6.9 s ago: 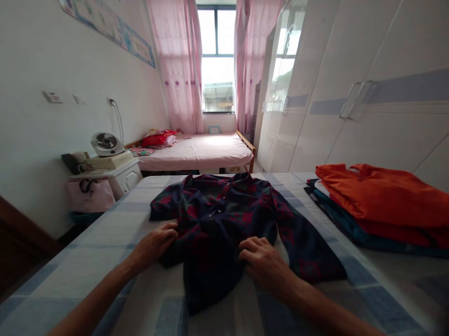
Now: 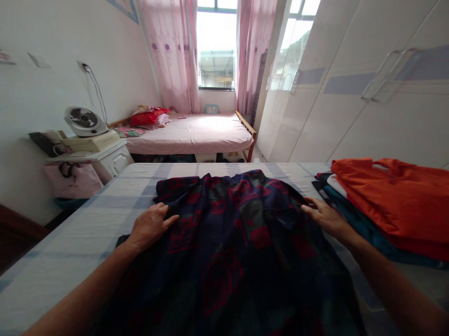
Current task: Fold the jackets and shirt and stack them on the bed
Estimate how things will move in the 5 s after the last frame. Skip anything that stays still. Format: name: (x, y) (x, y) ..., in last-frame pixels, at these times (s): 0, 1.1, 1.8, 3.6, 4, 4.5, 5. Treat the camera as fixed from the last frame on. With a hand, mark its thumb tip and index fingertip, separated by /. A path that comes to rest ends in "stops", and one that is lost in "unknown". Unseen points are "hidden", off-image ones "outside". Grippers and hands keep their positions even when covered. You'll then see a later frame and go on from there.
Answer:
navy jacket with red and green pattern: (228, 247) (221, 229) (217, 220) (215, 225) (214, 230) (215, 233) (219, 252)
left hand: (177, 213)/(171, 215) (163, 168)/(161, 166) (137, 289)/(147, 252) (79, 275)/(85, 255) (120, 307)/(127, 282) (113, 305)/(123, 291) (68, 335)/(92, 312)

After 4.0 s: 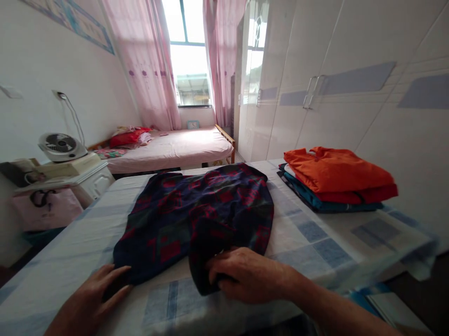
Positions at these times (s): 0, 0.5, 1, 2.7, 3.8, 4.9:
navy jacket with red and green pattern: (200, 215) (201, 218) (203, 222) (197, 200) (198, 171) (207, 200)
left hand: (126, 286)/(129, 271) (121, 282)/(127, 275) (92, 292)/(108, 277) (124, 219)/(118, 211) (119, 145)/(121, 137) (115, 226)/(117, 218)
right hand: (224, 282)/(211, 285) (275, 218)/(263, 214) (294, 202)/(289, 201) (234, 178)/(232, 181) (250, 134)/(250, 129) (284, 186)/(282, 180)

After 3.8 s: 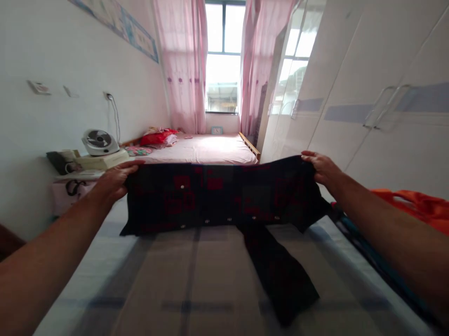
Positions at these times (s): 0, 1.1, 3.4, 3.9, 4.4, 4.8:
navy jacket with red and green pattern: (224, 196) (234, 247) (241, 264) (246, 256) (244, 298) (230, 297)
left hand: (140, 157)/(144, 147) (106, 284)/(117, 259) outside outside outside (151, 245)/(150, 238)
right hand: (302, 158)/(301, 152) (376, 265)/(360, 244) (395, 300)/(377, 254) unknown

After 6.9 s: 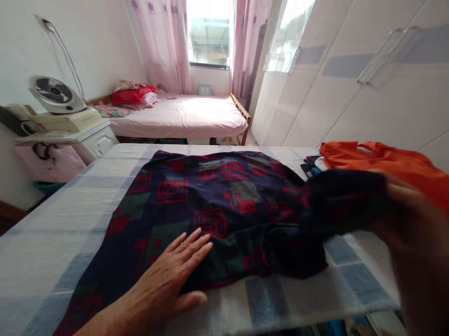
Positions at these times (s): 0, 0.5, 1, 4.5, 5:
navy jacket with red and green pattern: (210, 215) (210, 220) (210, 224) (215, 222) (221, 208)
left hand: (203, 295)/(215, 246) (199, 286)/(208, 289) outside outside/(76, 324) (73, 240)/(78, 229)

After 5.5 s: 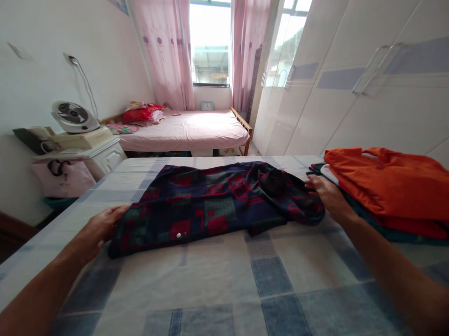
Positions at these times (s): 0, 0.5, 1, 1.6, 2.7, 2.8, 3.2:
left hand: (134, 206)/(133, 208) (131, 221)/(125, 209) (130, 218)/(125, 207) (132, 220)/(131, 208) (157, 212)/(156, 209) (155, 211)/(154, 208) (149, 207)/(146, 206)
right hand: (312, 175)/(304, 179) (310, 209)/(303, 205) (313, 200)/(309, 206) (309, 198)/(308, 200) (285, 200)/(284, 194) (283, 188)/(279, 187) (281, 185)/(289, 191)

